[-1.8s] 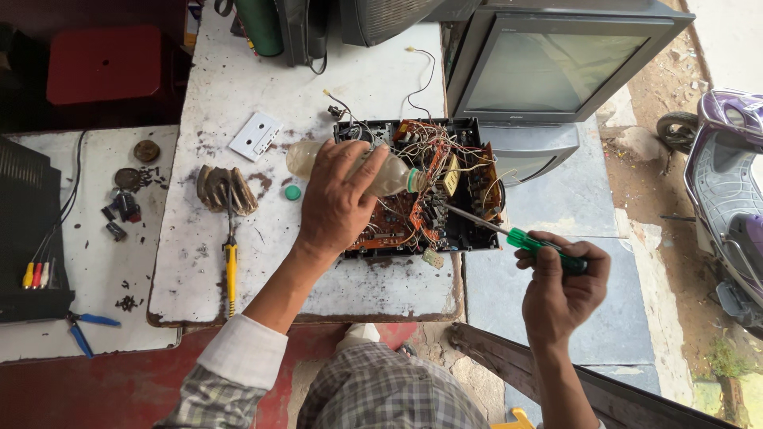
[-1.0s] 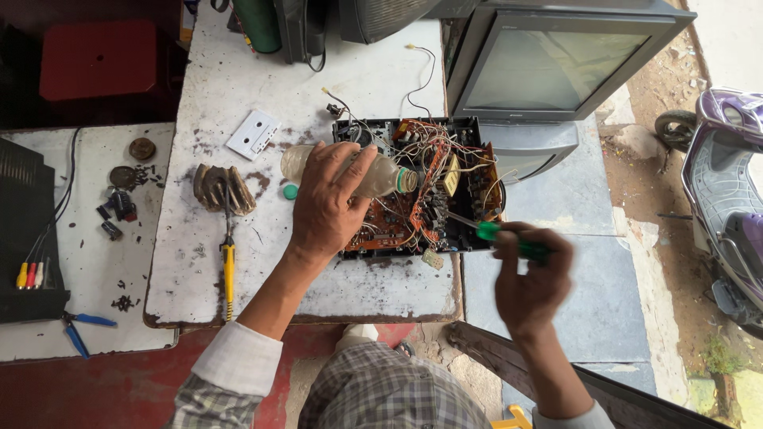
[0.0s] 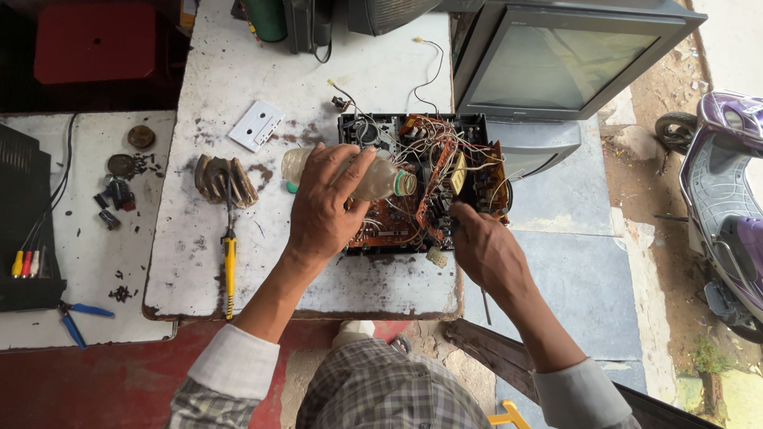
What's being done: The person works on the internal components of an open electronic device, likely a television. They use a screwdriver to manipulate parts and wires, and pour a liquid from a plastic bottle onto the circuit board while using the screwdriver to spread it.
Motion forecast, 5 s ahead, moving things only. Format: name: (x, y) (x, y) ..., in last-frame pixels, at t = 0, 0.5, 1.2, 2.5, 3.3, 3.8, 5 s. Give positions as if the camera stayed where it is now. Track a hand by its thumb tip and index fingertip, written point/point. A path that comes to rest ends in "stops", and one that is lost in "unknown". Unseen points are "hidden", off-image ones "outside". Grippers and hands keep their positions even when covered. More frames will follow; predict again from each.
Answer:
clear plastic bottle: (349, 174) (352, 172) (358, 175) (389, 154) (369, 164) (364, 162) (387, 151)
green-handled screwdriver: (479, 268) (483, 270) (491, 273) (495, 216) (555, 219) (504, 203) (483, 203)
left hand: (369, 197)/(372, 149) (374, 195)/(376, 148) (376, 197)/(382, 149) (412, 180)/(446, 160) (389, 188)/(401, 142) (383, 186)/(392, 140) (409, 171)/(442, 148)
right hand: (462, 222)/(453, 211) (463, 221)/(453, 205) (478, 221)/(476, 206) (511, 233)/(534, 229) (589, 226)/(606, 222) (519, 201)/(542, 197) (504, 220)/(529, 221)

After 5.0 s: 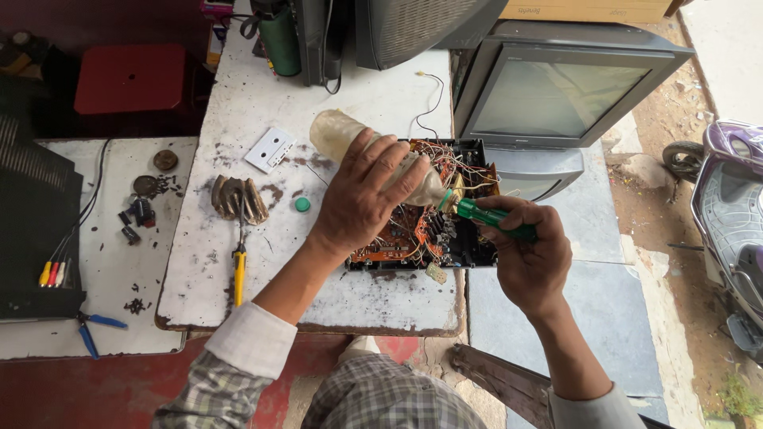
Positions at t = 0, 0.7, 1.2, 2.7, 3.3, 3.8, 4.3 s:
clear plastic bottle: (380, 161) (377, 156) (374, 171) (358, 171) (362, 171) (388, 172) (392, 170)
green-handled screwdriver: (467, 209) (470, 214) (503, 221) (462, 233) (485, 232) stops
left hand: (401, 181)/(429, 157) (402, 182)/(427, 158) (396, 194)/(413, 154) (378, 192)/(380, 147) (380, 194)/(388, 149) (410, 192)/(436, 168) (416, 198)/(443, 177)
right hand: (488, 226)/(510, 225) (490, 230)/(514, 228) (534, 237)/(550, 233) (454, 242)/(480, 238) (493, 242)/(519, 239) (515, 241)/(535, 231) (507, 244)/(522, 240)

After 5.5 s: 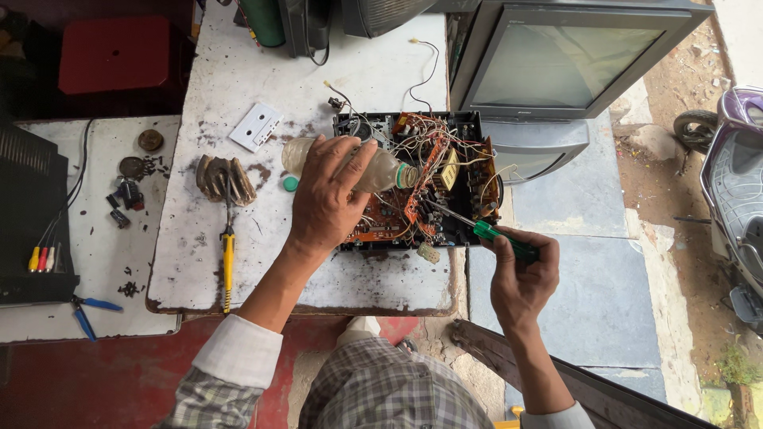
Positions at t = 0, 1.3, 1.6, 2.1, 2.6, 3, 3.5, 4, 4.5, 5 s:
clear plastic bottle: (349, 166) (356, 156) (368, 157) (370, 147) (372, 154) (354, 162) (346, 167) (343, 165) (343, 161) (358, 153)
green-handled screwdriver: (484, 230) (523, 220) (501, 216) (471, 205) (486, 209) (511, 232) (488, 231) (469, 235) (491, 211) (532, 207)
left hand: (366, 186)/(373, 141) (379, 182)/(387, 136) (393, 185)/(408, 143) (399, 174)/(426, 150) (395, 179)/(415, 143) (373, 184)/(377, 139) (366, 190)/(366, 142) (364, 186)/(363, 140) (364, 184)/(363, 137) (378, 179)/(388, 133)
right hand: (499, 239)/(512, 236) (536, 244)/(570, 242) (523, 232)/(549, 224) (491, 222)/(506, 216) (515, 225)/(527, 216) (539, 240)/(545, 236) (505, 239)/(516, 236) (475, 244)/(492, 241) (515, 208)/(523, 207) (560, 216)/(591, 210)

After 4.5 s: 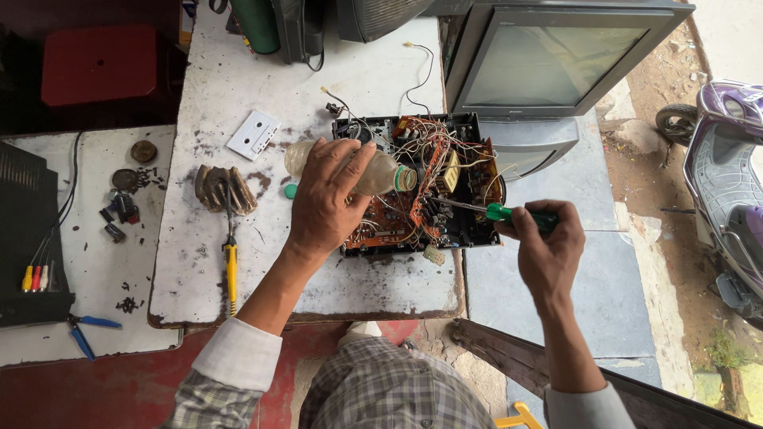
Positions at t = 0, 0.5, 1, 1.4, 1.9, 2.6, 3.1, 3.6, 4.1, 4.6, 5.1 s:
clear plastic bottle: (351, 168) (364, 160) (378, 146) (381, 139) (381, 144) (353, 155) (352, 151) (360, 147) (369, 139) (380, 128) (377, 123)
green-handled screwdriver: (496, 212) (543, 209) (465, 198) (468, 196) (494, 196) (494, 214) (494, 207) (490, 169) (501, 154) (501, 180) (482, 188)
left hand: (371, 190)/(371, 143) (384, 184)/(396, 139) (401, 170)/(426, 145) (410, 170)/(433, 143) (408, 170)/(427, 134) (375, 176)/(373, 129) (369, 171)/(372, 126) (382, 173)/(384, 122) (387, 164)/(394, 116) (405, 158)/(426, 116) (406, 154)/(432, 125)
right hand: (520, 208)/(528, 207) (572, 217)/(602, 209) (484, 216)/(496, 207) (487, 213)/(503, 207) (521, 213)/(534, 206) (513, 216)/(525, 214) (513, 205)/(527, 204) (512, 154)/(521, 153) (518, 139)/(532, 130) (525, 197)/(550, 188) (502, 206)/(521, 202)

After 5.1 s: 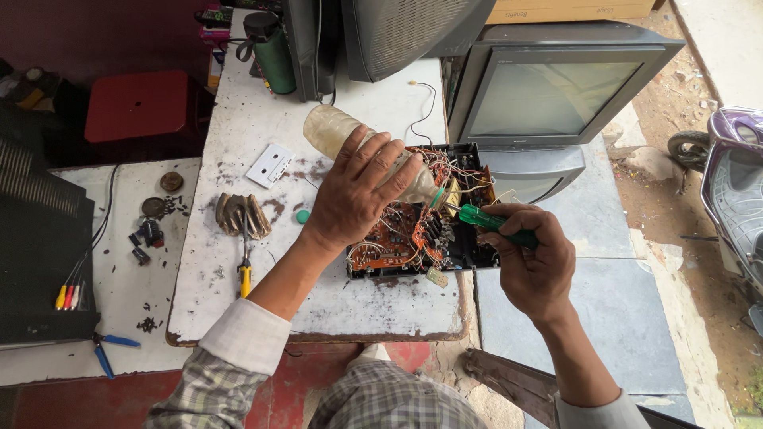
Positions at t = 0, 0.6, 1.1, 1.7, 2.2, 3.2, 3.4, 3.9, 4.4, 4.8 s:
clear plastic bottle: (372, 156) (374, 166) (347, 181) (335, 185) (335, 185) (298, 265) (253, 311) (189, 273) (198, 236) (239, 224)
green-handled screwdriver: (471, 214) (479, 215) (513, 217) (493, 197) (491, 197) (492, 259) (404, 289) (299, 242) stops
green bottle cap: (303, 217) (303, 217) (303, 217) (303, 217) (303, 217) (303, 217) (303, 217) (303, 217) (286, 205) (222, 210)
left hand: (401, 184)/(422, 157) (395, 189)/(415, 156) (366, 203)/(366, 158) (356, 204)/(352, 162) (356, 205)/(352, 161) (322, 264)/(281, 240) (279, 305)/(228, 291) (214, 275)/(169, 250) (219, 244)/(193, 208) (260, 237)/(242, 194)
right hand: (491, 231)/(507, 228) (505, 230)/(523, 223) (541, 212)/(550, 209) (516, 180)/(523, 179) (511, 182)/(518, 179) (528, 257)/(538, 252) (422, 296)/(438, 301) (302, 265)/(302, 252) (287, 210)/(279, 198) (240, 224)/(212, 200)

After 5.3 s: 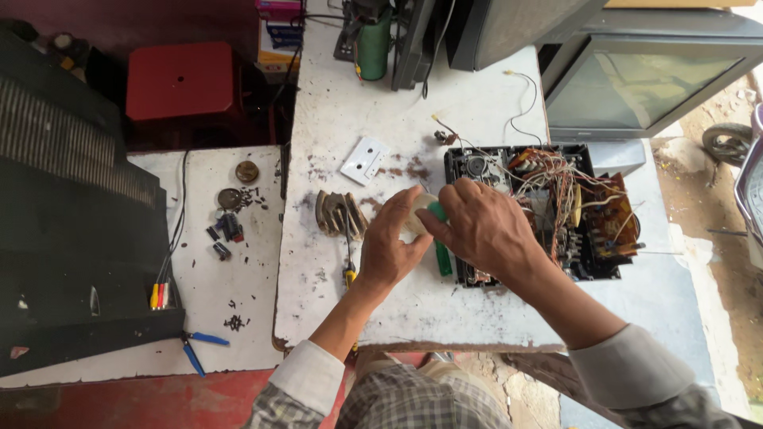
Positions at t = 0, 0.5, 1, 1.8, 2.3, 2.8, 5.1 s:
clear plastic bottle: (417, 218) (406, 81) stops
green bottle cap: (438, 212) (412, 56) (407, 66) (409, 44) stops
left hand: (430, 230)/(418, 187) (430, 95)/(396, 54) (425, 112)/(388, 60) (248, 137)/(247, 123) (291, 118)/(294, 115) (312, 117)/(317, 111) (313, 89)/(318, 91)
right hand: (421, 217)/(452, 209) (404, 199)/(411, 198) (388, 199)/(394, 198) (305, 136)/(311, 123) (307, 143)/(321, 126) (305, 134)/(317, 116) (322, 146)/(328, 141)

